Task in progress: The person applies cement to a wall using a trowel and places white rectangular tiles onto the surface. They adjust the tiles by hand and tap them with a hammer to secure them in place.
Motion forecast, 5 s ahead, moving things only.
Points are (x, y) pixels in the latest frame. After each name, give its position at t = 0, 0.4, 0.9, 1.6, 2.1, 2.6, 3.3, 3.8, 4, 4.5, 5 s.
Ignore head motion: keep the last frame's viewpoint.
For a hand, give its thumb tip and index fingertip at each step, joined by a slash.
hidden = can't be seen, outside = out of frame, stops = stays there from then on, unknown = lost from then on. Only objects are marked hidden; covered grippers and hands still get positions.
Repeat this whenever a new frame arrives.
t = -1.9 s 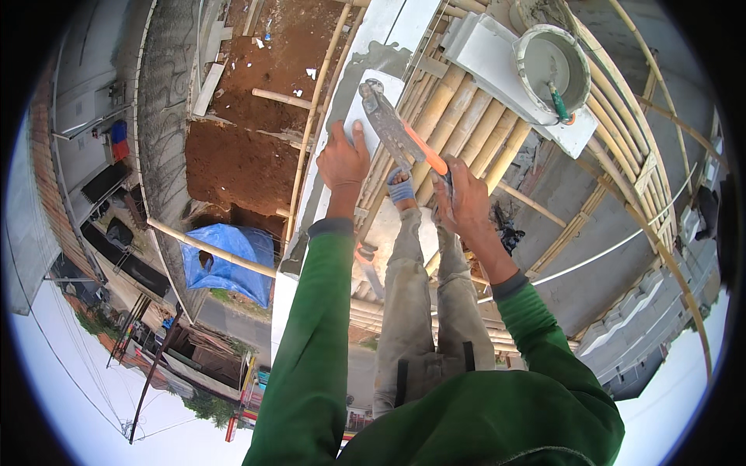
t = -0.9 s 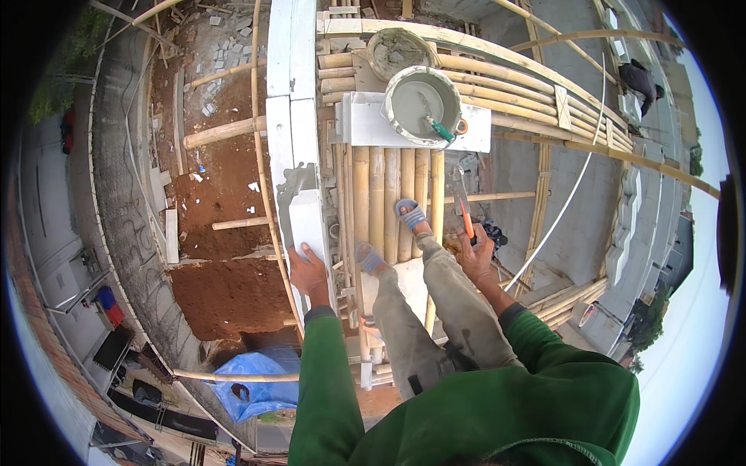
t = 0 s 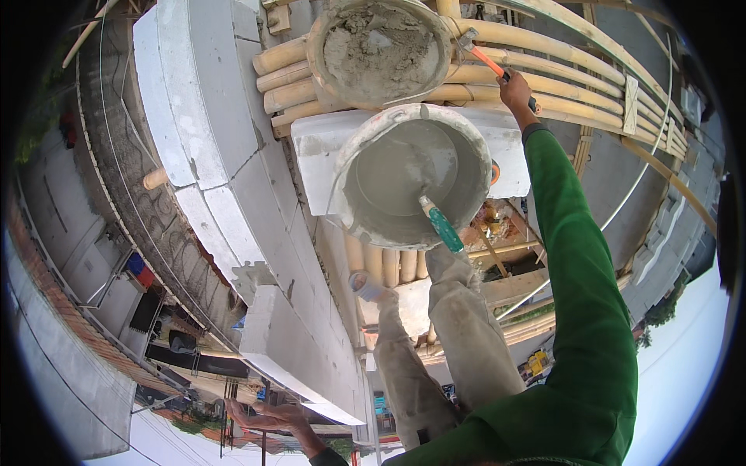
white bucket of wet cement: (410, 177) (410, 177) (417, 176) (568, 78) (544, 62) stops
trowel with green handle: (434, 214) (434, 214) (438, 219) (583, 93) (557, 64) (568, 71) stops
orange tape measure: (493, 172) (493, 172) (493, 172) (493, 172) (493, 172) (493, 172) (469, 76) (451, 60) (451, 60) hidden hidden
white rectangular block: (408, 161) (408, 161) (408, 161) (408, 161) (408, 161) (408, 161) (408, 161) (408, 161) (420, 158) (420, 162) (450, 275)
left hand: (255, 405)/(235, 398) (460, 326)/(433, 312) (470, 317)/(440, 301) (468, 312)/(440, 299) (477, 310)/(446, 295) (477, 309)/(448, 295) (472, 311)/(444, 297) (386, 251)/(365, 245) (286, 187)/(280, 189) (300, 159)/(307, 164) (319, 316)/(340, 293)
right hand: (497, 79)/(504, 71) (454, 123)/(468, 113) (398, 246)/(394, 221) (596, 98)/(588, 99) (575, 74)/(572, 75) (550, 115)/(564, 105) (458, 86)/(476, 61) (498, 105)/(511, 97) (546, 144)/(546, 149) (550, 155)/(537, 153) (650, 195)/(627, 176)

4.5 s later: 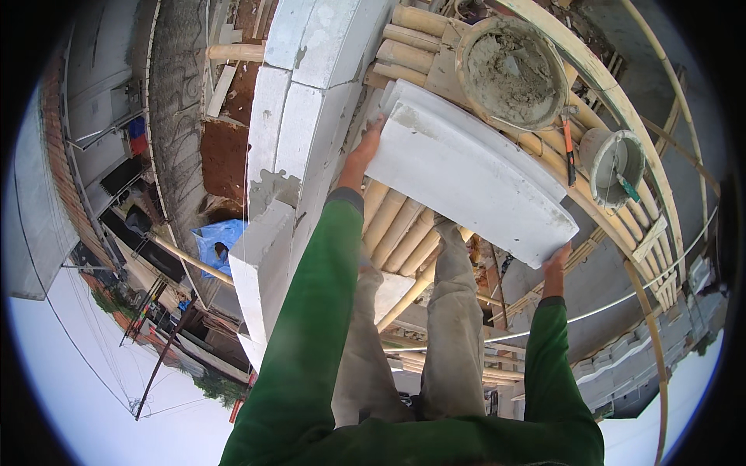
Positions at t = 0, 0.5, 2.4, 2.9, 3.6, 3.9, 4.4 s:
white rectangular block: (472, 177) (462, 282) (264, 258) (262, 256) (248, 278) (236, 260) (236, 260)
left hand: (379, 112)/(375, 120) (318, 258)/(345, 248) (246, 311)/(254, 309) (239, 320)/(233, 311) (254, 307)/(238, 297) (256, 349)/(237, 343) (239, 279)/(217, 265)
right hand: (569, 235)/(559, 228) (636, 307)/(625, 284) (238, 162)/(258, 149) (247, 159)/(265, 146) (241, 262)/(236, 249) (425, 302)/(431, 288) (536, 224)/(542, 213)

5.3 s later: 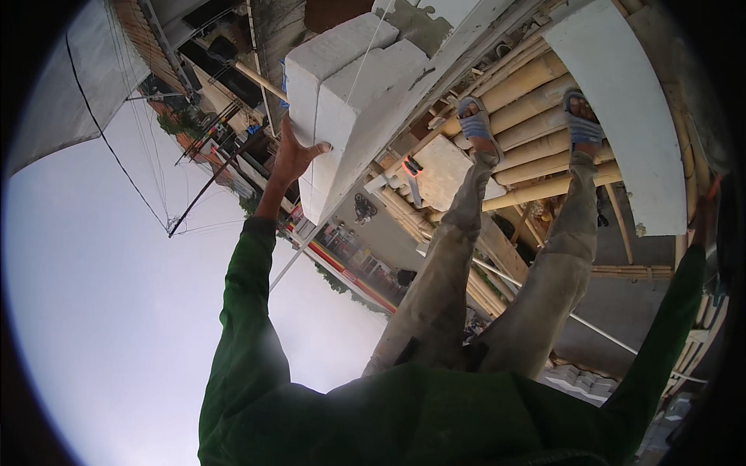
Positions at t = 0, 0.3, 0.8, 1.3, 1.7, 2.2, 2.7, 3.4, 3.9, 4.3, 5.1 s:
claw hammer with orange handle: (716, 192) (718, 190) (716, 234) (537, 47) (422, 14) (406, 50) (403, 62) (461, 214) (344, 154) (355, 148) (339, 158)
left hand: (332, 148)/(294, 110) (334, 146)/(294, 107) (349, 141)/(304, 104) (359, 134)/(312, 100) (361, 132)/(313, 101) (361, 132)/(315, 101) (364, 131)/(317, 101) (359, 139)/(319, 102) (346, 141)/(321, 122) (347, 140)/(322, 121) (343, 146)/(321, 124)
right hand: (704, 188)/(709, 195) (707, 191)/(712, 196) (705, 235)/(704, 247) (549, 86)/(550, 110) (439, 76)/(452, 81) (440, 85)/(456, 92) (435, 93)/(449, 99) (469, 231)/(485, 219) (359, 179)/(384, 178) (364, 173)/(387, 169) (365, 173)/(382, 165)

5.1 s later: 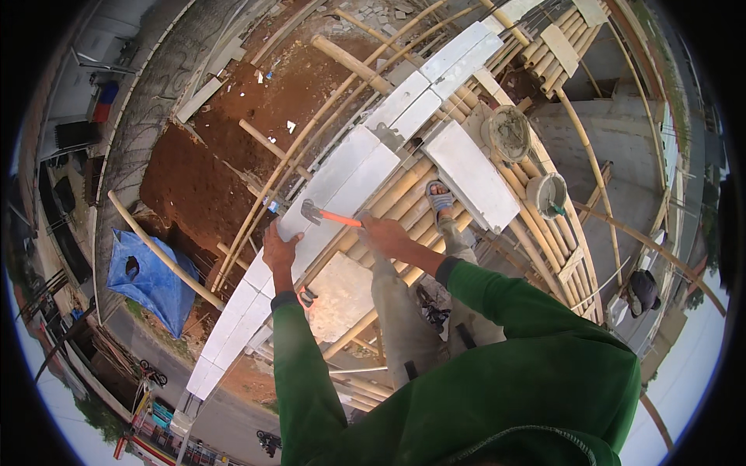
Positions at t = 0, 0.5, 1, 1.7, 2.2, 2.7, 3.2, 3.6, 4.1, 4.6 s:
claw hammer with orange handle: (340, 219) (425, 241) (484, 187) (517, 178) (523, 176) (523, 176) hidden hidden hidden hidden
white bucket of wet cement: (547, 195) (547, 195) (547, 195) (547, 195) (550, 194) (546, 216) (535, 240) hidden hidden hidden
trowel with green handle: (555, 207) (555, 207) (555, 207) (555, 207) (555, 206) (548, 231) hidden hidden hidden hidden
left hand: (302, 238)/(278, 220) (289, 237)/(272, 218) (465, 262)/(454, 249) (488, 263)/(476, 243) (481, 267)/(471, 246) (459, 263)/(447, 254) (360, 295)/(358, 297) (373, 309)/(376, 311) (351, 273)/(346, 267) (355, 272)/(358, 268)
right hand: (358, 232)/(367, 226) (431, 254)/(436, 246) (485, 204)/(488, 208) (503, 189)/(507, 193) (535, 198)/(538, 206) (561, 217)/(557, 230) (550, 242)/(554, 238) (536, 218)/(539, 206) (537, 235)/(540, 224) (535, 240)/(537, 233)

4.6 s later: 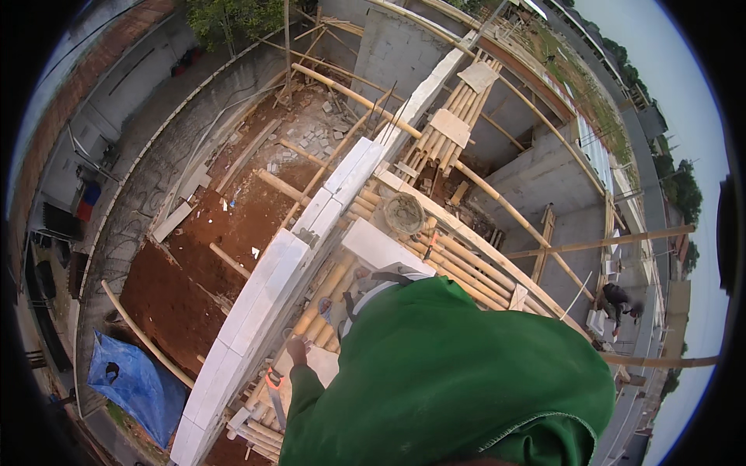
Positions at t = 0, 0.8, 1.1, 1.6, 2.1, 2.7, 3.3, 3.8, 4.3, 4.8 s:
white bucket of wet cement: hidden hidden hidden hidden (437, 281) (367, 252) (300, 319) (318, 316) (330, 303) (351, 287)
trowel with green handle: hidden hidden hidden hidden (426, 299) (372, 291) (329, 329) (326, 322) (356, 308) (376, 234)
left hand: (299, 336)/(302, 334) (270, 330)/(271, 328) (285, 349)/(288, 349) (286, 347)/(289, 347) (321, 306)/(315, 302) (368, 286)/(339, 279) (322, 347)/(311, 348) (326, 350)/(318, 348) (330, 335)/(325, 331) (355, 311)/(347, 308)
right hand: (387, 264)/(390, 261) (399, 268)/(399, 268) (429, 277)/(427, 278) (470, 296)/(466, 298) (460, 279)/(455, 281) (401, 211)/(390, 217) (330, 332)/(341, 310) (340, 326)/(345, 316) (381, 312)/(391, 309) (393, 239)/(398, 238)

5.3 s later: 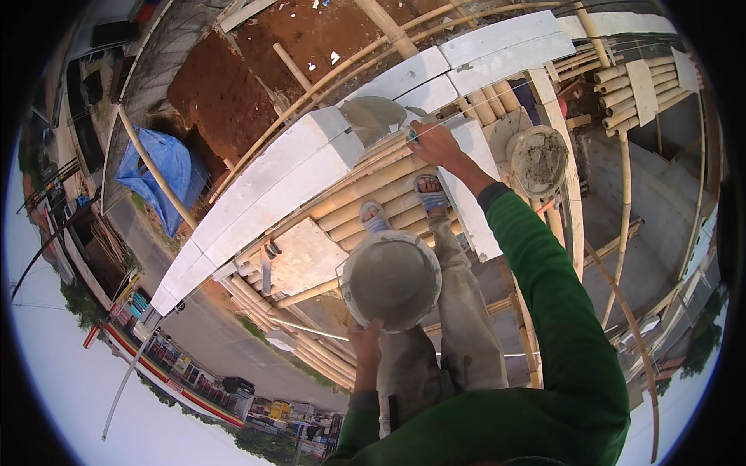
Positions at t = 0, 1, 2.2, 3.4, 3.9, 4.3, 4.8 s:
white bucket of wet cement: (392, 281) (387, 261) (407, 230) (423, 212) (387, 251) (378, 258) (386, 256)
trowel with green handle: (386, 120) (482, 64) (540, 67) (505, 133) (532, 50) (485, 71) (408, 106)
left hand: (379, 321)/(371, 307) (378, 303)/(366, 291) (393, 273)/(383, 258) (400, 249)/(392, 231) (369, 290)/(361, 275) (365, 301)/(356, 288) (372, 297)/(363, 281)
right hand: (409, 143)/(415, 128) (507, 95)/(511, 83) (530, 100)/(530, 101) (519, 167)/(518, 171) (527, 77)/(539, 76) (486, 104)/(496, 98) (413, 139)/(421, 136)

